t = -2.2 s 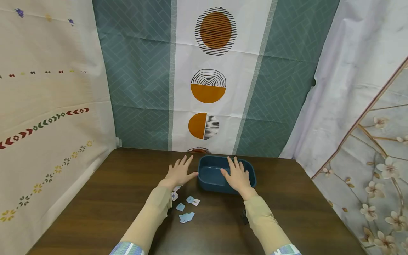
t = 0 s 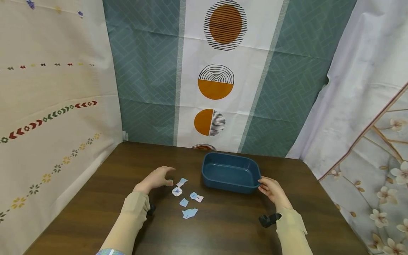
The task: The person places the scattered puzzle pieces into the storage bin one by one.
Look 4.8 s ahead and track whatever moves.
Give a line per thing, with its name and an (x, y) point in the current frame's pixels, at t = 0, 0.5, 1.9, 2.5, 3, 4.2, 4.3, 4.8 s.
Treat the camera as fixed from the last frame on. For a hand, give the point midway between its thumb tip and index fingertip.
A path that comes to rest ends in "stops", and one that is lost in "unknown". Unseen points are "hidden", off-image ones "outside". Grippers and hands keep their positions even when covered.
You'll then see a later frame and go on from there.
small light blue puzzle piece: (182, 182) (183, 181) (185, 172) (204, 160) (226, 159) (244, 172) stops
left hand: (172, 177) (178, 183) (180, 175) (200, 162) (221, 161) (240, 173) stops

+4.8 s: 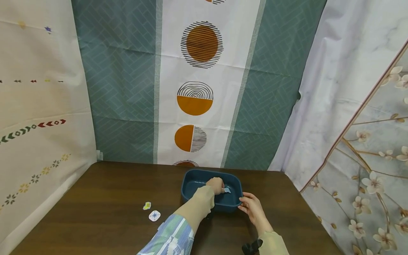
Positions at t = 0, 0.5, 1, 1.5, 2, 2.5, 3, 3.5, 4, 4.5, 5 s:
left hand: (222, 191) (221, 191) (221, 191) (222, 189) (219, 181) (203, 176) (188, 176) (175, 186) (173, 204) (174, 217) (172, 219)

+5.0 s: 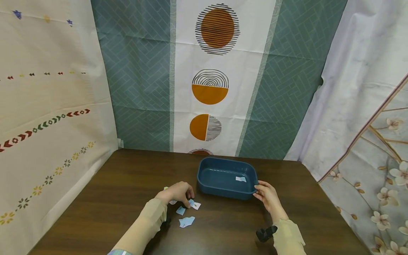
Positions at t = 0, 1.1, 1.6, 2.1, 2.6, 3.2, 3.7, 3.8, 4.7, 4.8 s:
blue and white puzzle piece with red mark: (194, 204) (192, 203) (191, 193) (189, 179) (200, 167) (213, 163) (221, 165) (222, 166) (229, 175) (229, 176)
left hand: (189, 204) (187, 203) (185, 194) (184, 179) (195, 168) (209, 164) (217, 166) (218, 166) (224, 175) (225, 176)

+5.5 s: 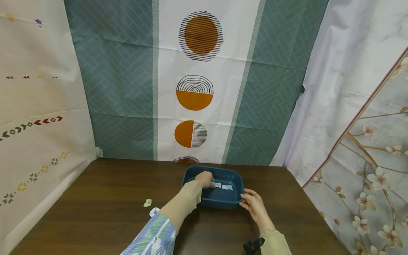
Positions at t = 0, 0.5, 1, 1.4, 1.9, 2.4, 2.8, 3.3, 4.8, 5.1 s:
left hand: (212, 186) (212, 186) (211, 187) (209, 186) (207, 182) (197, 180) (189, 181) (183, 191) (171, 239) (170, 237)

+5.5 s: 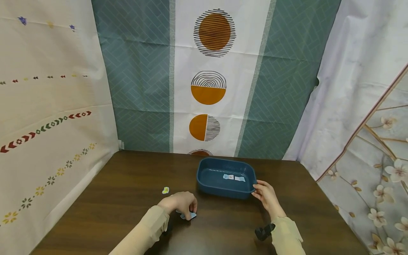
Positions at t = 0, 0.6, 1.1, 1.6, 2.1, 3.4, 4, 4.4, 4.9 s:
large light blue puzzle piece: (189, 216) (191, 209) (190, 201) (193, 190) (206, 174) (217, 170) (218, 173) stops
left hand: (189, 217) (191, 210) (191, 202) (194, 189) (207, 174) (218, 170) (218, 173) stops

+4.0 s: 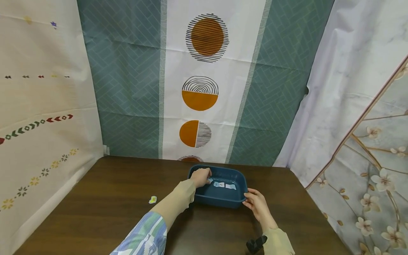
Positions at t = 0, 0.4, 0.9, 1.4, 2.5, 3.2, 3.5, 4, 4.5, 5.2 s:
left hand: (209, 180) (208, 182) (209, 183) (211, 181) (201, 176) (183, 178) (175, 185) (167, 195) (162, 206) (160, 210)

